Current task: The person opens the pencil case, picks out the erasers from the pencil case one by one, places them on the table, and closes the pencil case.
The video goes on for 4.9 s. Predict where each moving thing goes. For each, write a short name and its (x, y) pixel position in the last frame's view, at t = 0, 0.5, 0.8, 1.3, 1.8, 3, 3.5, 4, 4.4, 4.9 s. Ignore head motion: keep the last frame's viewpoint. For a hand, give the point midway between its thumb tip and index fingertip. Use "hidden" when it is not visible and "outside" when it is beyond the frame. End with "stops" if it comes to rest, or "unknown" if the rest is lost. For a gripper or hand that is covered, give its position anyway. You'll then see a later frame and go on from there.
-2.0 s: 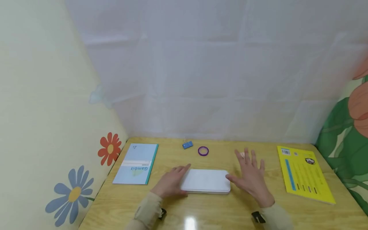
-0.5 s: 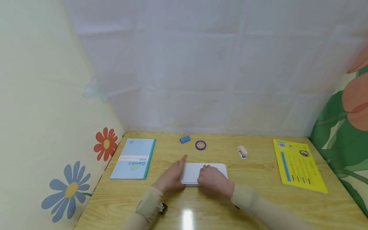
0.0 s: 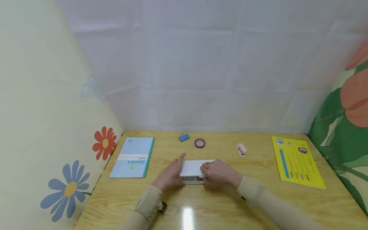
white hinged pencil case: (201, 171) (201, 169) (201, 165) (202, 162) stops
white eraser: hidden (190, 165) (190, 165) (190, 165) (190, 165) (187, 165) (210, 158) (239, 161) (242, 162) (242, 163)
right hand: (192, 174) (192, 159) (193, 148) (194, 147) (194, 146) (180, 164) (202, 159) (229, 160) (233, 162) (232, 162)

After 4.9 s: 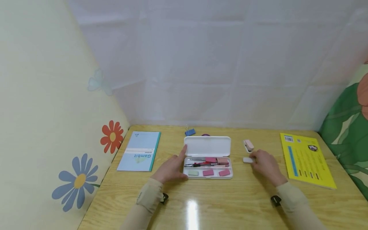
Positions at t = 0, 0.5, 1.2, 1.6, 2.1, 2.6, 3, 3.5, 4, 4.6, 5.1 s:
deep pink eraser: (211, 160) (211, 160) (211, 160) (210, 159) (209, 158) (225, 154) (249, 153) (269, 158) (266, 161) stops
right hand: (238, 159) (223, 155) (200, 158) (199, 160) (199, 159) (213, 154) (238, 153) (256, 159) (254, 161) (250, 158) (227, 159)

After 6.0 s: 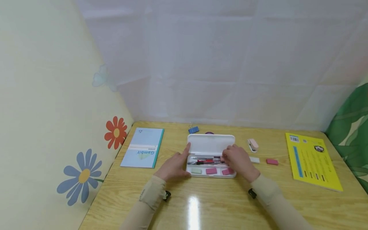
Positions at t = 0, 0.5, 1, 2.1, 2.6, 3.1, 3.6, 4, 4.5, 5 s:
salmon pink eraser: (224, 158) (225, 157) (234, 157) (254, 171) stops
pale green eraser: (197, 171) (197, 171) (197, 171) (197, 171) (197, 171) (197, 171) (197, 171) (194, 170) (194, 171) (216, 163)
right hand: (210, 158) (211, 156) (220, 157) (240, 167) (238, 166) (209, 160) (189, 169) (188, 170) (184, 169) (206, 162)

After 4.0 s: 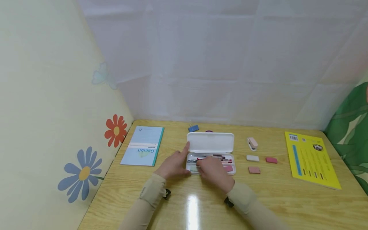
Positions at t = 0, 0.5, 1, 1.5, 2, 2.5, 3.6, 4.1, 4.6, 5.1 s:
pale green eraser: (194, 169) (193, 169) (215, 161) (255, 160) (273, 171) stops
magenta eraser: (211, 169) (211, 169) (211, 169) (211, 169) (211, 169) (211, 169) (211, 169) (210, 169) (214, 165) (239, 165)
right hand: (188, 168) (184, 167) (206, 160) (244, 161) (264, 169) (263, 169) (199, 167) (196, 167) (202, 164) (226, 165)

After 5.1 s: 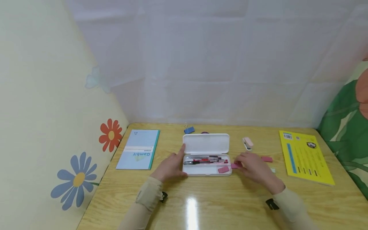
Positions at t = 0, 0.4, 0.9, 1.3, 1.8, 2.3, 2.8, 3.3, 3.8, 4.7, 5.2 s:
magenta eraser: (235, 165) (249, 170) (252, 180) stops
bright pink eraser: (223, 169) (223, 169) (223, 169) (223, 169) (223, 169) (223, 169) (222, 170) (222, 169) (225, 164) (271, 179) (273, 184)
right hand: (223, 166) (235, 171) (238, 180) (239, 182) (233, 172) (216, 168) (209, 169) (208, 169) (213, 164) (254, 180) (257, 184)

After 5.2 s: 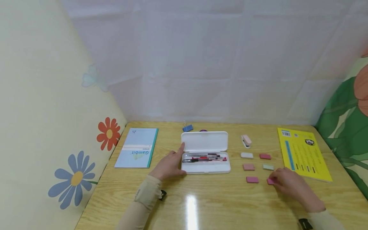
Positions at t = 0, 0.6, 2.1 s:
white hinged pencil case: (205, 152) (205, 152) (206, 162)
right hand: (255, 181) (240, 162) (214, 160)

